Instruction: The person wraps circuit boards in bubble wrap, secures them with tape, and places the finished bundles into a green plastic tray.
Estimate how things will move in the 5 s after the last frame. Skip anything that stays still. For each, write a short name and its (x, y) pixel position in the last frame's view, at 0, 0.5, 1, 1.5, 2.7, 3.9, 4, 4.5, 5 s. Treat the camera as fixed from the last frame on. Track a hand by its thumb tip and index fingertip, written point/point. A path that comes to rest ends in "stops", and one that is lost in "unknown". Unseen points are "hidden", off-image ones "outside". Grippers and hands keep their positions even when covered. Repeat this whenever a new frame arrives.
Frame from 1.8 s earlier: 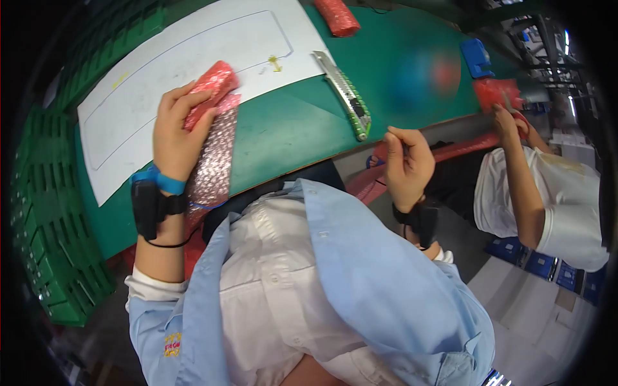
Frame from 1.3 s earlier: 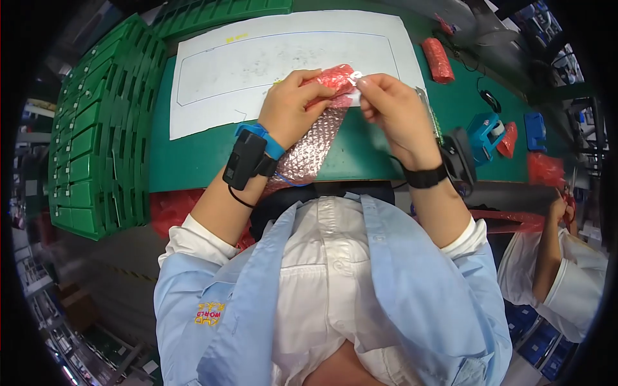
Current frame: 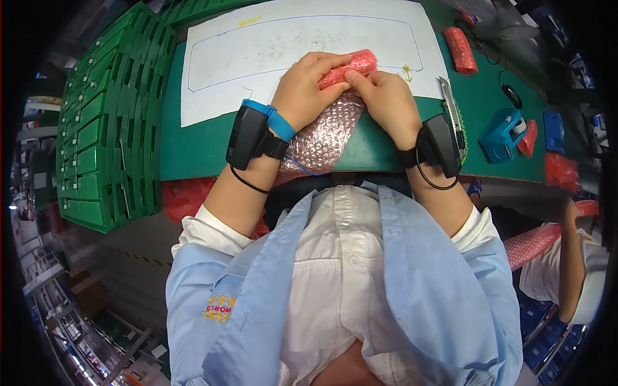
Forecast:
red bubble-wrapped bundle: (348, 69) (336, 62) (339, 74) (484, 35) (465, 32) (488, 63) stops
pink bubble wrap strip: (321, 138) (321, 138) (321, 138) (326, 127) (326, 128) (321, 127) (319, 122) (358, 73) (317, 82)
left hand: (344, 85)/(346, 58) (333, 67)/(331, 54) (341, 85)/(331, 42) (337, 80)/(338, 62) (337, 84)/(341, 77) (320, 65)/(316, 44) (304, 70)/(296, 47) (329, 117)/(348, 117) (303, 93)/(323, 87)
right hand: (346, 78)/(359, 95) (344, 73)/(365, 58) (349, 96)/(347, 54) (467, 41)/(484, 45) (479, 38)/(462, 29) (347, 99)/(357, 82) (351, 97)/(356, 88) (440, 8)/outside (342, 104)/(338, 97)

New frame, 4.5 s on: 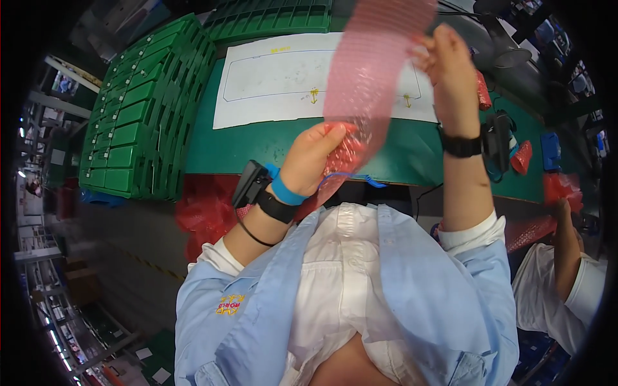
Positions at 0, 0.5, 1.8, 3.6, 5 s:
pink bubble wrap strip: (363, 96) (332, 105) (356, 110) (343, 98) (343, 98)
stack of green circuit boards: hidden hidden hidden (140, 45) (108, 132)
left hand: (339, 133)/(354, 135) (319, 114)/(336, 110) (324, 164)/(318, 151) (140, 49)/(136, 50) (115, 138)/(113, 123)
right hand: (428, 41)/(426, 31) (350, 124)/(348, 120) (380, 116)/(374, 106) (359, 139)/(361, 113) (363, 137)/(364, 112)

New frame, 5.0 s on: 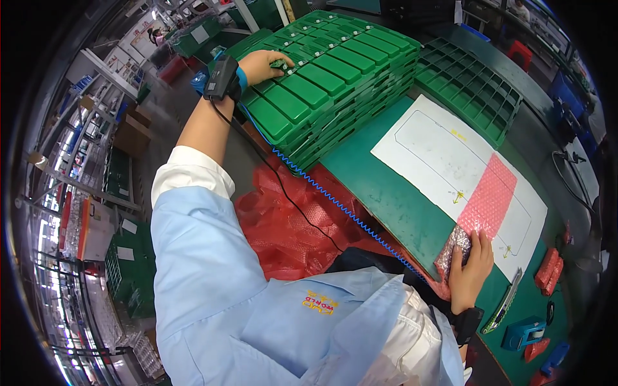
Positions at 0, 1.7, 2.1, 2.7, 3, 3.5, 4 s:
stack of green circuit boards: (279, 65) (303, 47) (308, 46) (401, 52) (433, 161) (445, 160) (445, 160)
left hand: (282, 75)/(289, 62) (296, 55)/(305, 42) (304, 57)/(312, 44) (404, 69)/(396, 66) (444, 159)/(437, 155) (423, 141)/(416, 132) (417, 143)/(413, 140)

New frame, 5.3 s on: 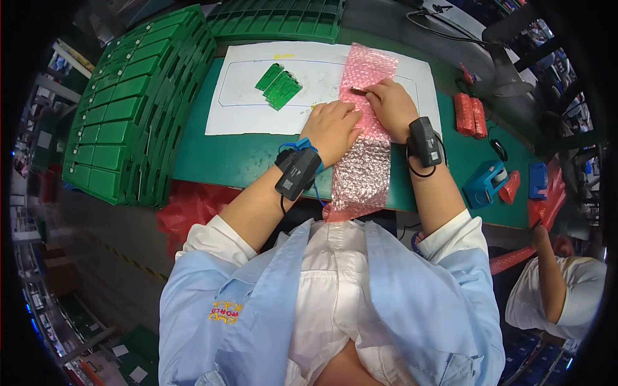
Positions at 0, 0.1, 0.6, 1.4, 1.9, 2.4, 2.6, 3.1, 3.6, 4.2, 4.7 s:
pink bubble wrap strip: (365, 133) (363, 134) (357, 151) (353, 161) (355, 173) (363, 169) (365, 167) (360, 165) (367, 169) (363, 184) (367, 184)
green circuit board: (360, 92) (360, 94) (374, 109) (384, 118) (431, 165) (478, 131) (399, 138) (355, 149) (363, 152) hidden hidden
left hand: (357, 131)/(360, 115) (356, 141)/(358, 125) (356, 172)/(360, 152) (337, 168)/(338, 133) (332, 189)/(337, 158) (344, 174)/(338, 142) (352, 166)/(343, 138) (354, 184)/(354, 168) (355, 183)/(358, 171) (353, 184)/(357, 169) (357, 199)/(360, 170)
right hand: (369, 96)/(366, 89) (368, 105)/(365, 96) (378, 125)/(375, 114) (392, 128)/(395, 119) (438, 176)/(441, 165) (468, 141)/(463, 139) (402, 146)/(400, 135) (374, 160)/(362, 147) (377, 128)/(372, 110) (366, 164)/(360, 149) (374, 168)/(372, 152)

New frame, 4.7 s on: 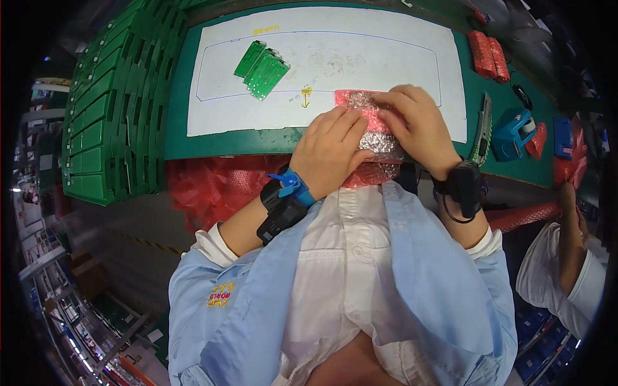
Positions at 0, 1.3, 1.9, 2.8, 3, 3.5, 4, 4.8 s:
pink bubble wrap strip: (373, 137) (379, 168) (381, 139) (383, 136) (383, 137) (383, 138) (384, 138) (377, 132)
green circuit board: (269, 78) (266, 84) (366, 104) (372, 96) stops
right hand: (382, 117)/(378, 99) (287, 81)/(276, 72) (385, 110)/(380, 100) (387, 96)/(381, 88) (383, 92)/(376, 85) (384, 102)/(374, 85) (382, 104)/(370, 87) (382, 98)/(383, 92)

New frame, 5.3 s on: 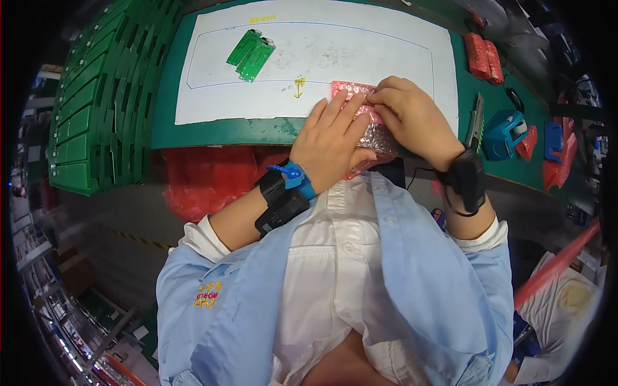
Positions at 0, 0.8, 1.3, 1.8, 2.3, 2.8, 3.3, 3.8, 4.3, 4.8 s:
green circuit board: (256, 61) (257, 64) (267, 52) (380, 86) (363, 85) (359, 86) (362, 93) (364, 97) (359, 85) hidden
right hand: (378, 103)/(374, 95) (275, 61)/(270, 54) (283, 52)/(285, 42) (388, 70)/(373, 64) (378, 108)/(375, 89) (376, 103)/(374, 87) (381, 108)/(377, 95) (376, 102)/(376, 87) (374, 89)/(375, 79) (384, 104)/(375, 92)

